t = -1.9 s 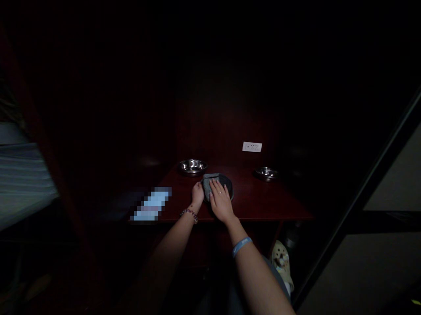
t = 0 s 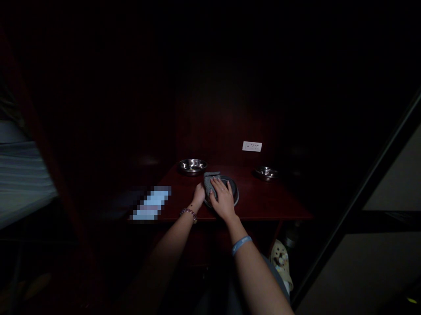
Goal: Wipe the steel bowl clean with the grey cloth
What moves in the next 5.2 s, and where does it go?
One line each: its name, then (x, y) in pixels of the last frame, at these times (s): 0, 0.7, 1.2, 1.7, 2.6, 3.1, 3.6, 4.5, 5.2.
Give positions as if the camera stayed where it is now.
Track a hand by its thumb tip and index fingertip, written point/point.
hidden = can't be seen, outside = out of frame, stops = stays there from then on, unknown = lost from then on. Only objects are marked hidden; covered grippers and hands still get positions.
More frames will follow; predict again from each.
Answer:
grey cloth: (211, 182) (230, 179) (231, 179) (214, 180) (229, 178) (214, 180) (214, 180) (233, 180) (236, 182)
right hand: (212, 192)/(210, 181) (228, 186)/(231, 177) (229, 186)/(233, 177) (212, 190)/(213, 178) (227, 186)/(230, 177) (212, 190)/(213, 179) (213, 190)/(214, 178) (232, 186)/(236, 179) (239, 186)/(238, 183)

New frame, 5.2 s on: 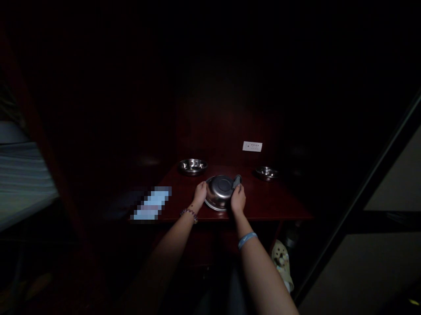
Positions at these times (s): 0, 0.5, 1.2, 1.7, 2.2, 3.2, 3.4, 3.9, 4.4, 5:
stainless steel bowl: (220, 192) (220, 191) (220, 191) (219, 189) (220, 191) (215, 182) (215, 181) (221, 180) (226, 183) (222, 186)
grey cloth: (236, 182) (233, 180) (242, 182) (240, 183) (240, 187) (232, 186) (230, 187) (235, 187) (242, 191) (240, 188)
left hand: (207, 183)/(210, 186) (206, 182)/(209, 184) (206, 180)/(209, 181) (205, 179)/(208, 180) (206, 179)/(209, 180) (197, 178)/(201, 177) (195, 178)/(200, 177) (202, 175)/(211, 175) (211, 178)/(215, 178) (206, 178)/(211, 182)
right hand: (240, 186)/(239, 183) (229, 185)/(237, 176) (243, 184)/(245, 180) (247, 184)/(241, 183) (244, 186)/(235, 185) (235, 183)/(226, 182) (232, 183)/(224, 182) (238, 184)/(229, 183) (241, 186)/(235, 183) (241, 185)/(233, 183)

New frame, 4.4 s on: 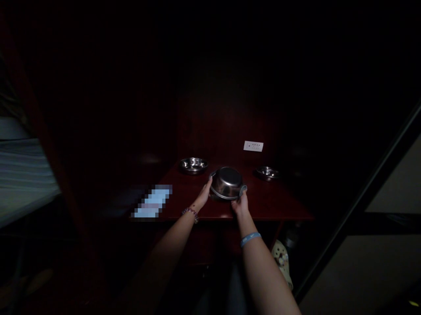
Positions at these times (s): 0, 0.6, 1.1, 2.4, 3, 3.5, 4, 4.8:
left hand: (212, 177)/(216, 178) (207, 177)/(212, 181) (202, 178)/(208, 180) (209, 178)/(213, 181) (207, 178)/(212, 182) (207, 178)/(211, 180) (212, 180)/(214, 184) (207, 179)/(210, 178)

